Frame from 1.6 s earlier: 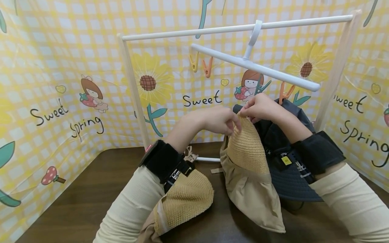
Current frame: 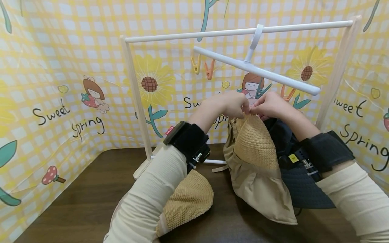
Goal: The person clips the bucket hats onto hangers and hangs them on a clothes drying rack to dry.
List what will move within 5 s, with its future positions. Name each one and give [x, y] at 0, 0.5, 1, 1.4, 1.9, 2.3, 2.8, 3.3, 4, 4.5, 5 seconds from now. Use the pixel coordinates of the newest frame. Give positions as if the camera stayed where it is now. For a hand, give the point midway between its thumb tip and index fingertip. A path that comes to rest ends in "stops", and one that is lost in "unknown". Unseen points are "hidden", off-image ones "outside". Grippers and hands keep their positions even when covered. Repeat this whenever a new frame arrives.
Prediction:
straw sun hat with khaki brim: [256, 165] [258, 162] [261, 163] [263, 162] [265, 160] [265, 159] [264, 160] [265, 160] [265, 161] [266, 156] [272, 150]
left hand: [239, 116] [241, 104] [246, 94] [249, 91] [255, 90] [258, 89] stops
right hand: [243, 111] [246, 113] [248, 113] [250, 112] [251, 111] [250, 108] [248, 109] [248, 109] [248, 110] [250, 106] [255, 102]

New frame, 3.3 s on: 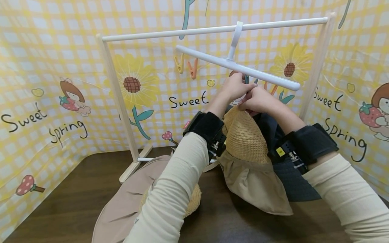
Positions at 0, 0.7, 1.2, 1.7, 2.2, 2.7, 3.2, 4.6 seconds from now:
straw sun hat with khaki brim: [249, 158] [249, 159] [250, 154] [256, 148] [258, 147] [256, 146] stops
white clip hanger: [233, 65] [230, 64] [229, 64] [228, 63] [227, 62] stops
left hand: [243, 86] [242, 86] [242, 86] [243, 86] [242, 86] [241, 85] [239, 85] [241, 77]
right hand: [232, 108] [231, 108] [234, 105] [238, 101] [238, 101] [237, 102] [237, 96] [238, 98]

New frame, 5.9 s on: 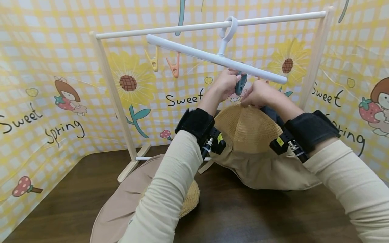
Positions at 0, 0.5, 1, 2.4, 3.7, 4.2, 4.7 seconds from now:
right hand: [235, 105] [235, 109] [233, 107] [235, 106] [235, 101] stops

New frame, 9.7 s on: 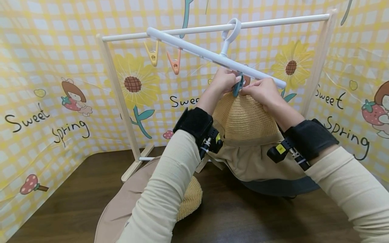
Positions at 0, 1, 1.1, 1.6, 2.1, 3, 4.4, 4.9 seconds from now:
straw sun hat with khaki brim: [252, 138] [251, 139] [251, 139] [249, 139] [246, 139] [241, 139] [237, 140] [237, 140]
left hand: [235, 73] [232, 82] [232, 82] [230, 89] [230, 93] [223, 111] [201, 157] [184, 172]
right hand: [233, 95] [233, 95] [233, 95] [236, 96] [241, 100] [242, 112] [236, 144] [231, 154]

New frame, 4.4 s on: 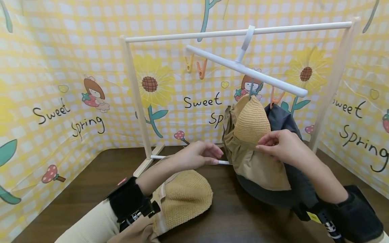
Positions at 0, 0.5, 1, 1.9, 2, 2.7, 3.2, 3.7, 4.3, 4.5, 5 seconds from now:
left hand: [214, 157] [198, 171] [186, 188] [179, 196] [178, 196] [175, 197] [173, 194] [174, 188] [173, 189] [173, 189] [177, 189]
right hand: [250, 147] [245, 157] [231, 167] [207, 177] [206, 178] [204, 185] [203, 187] [202, 189] [195, 190] stops

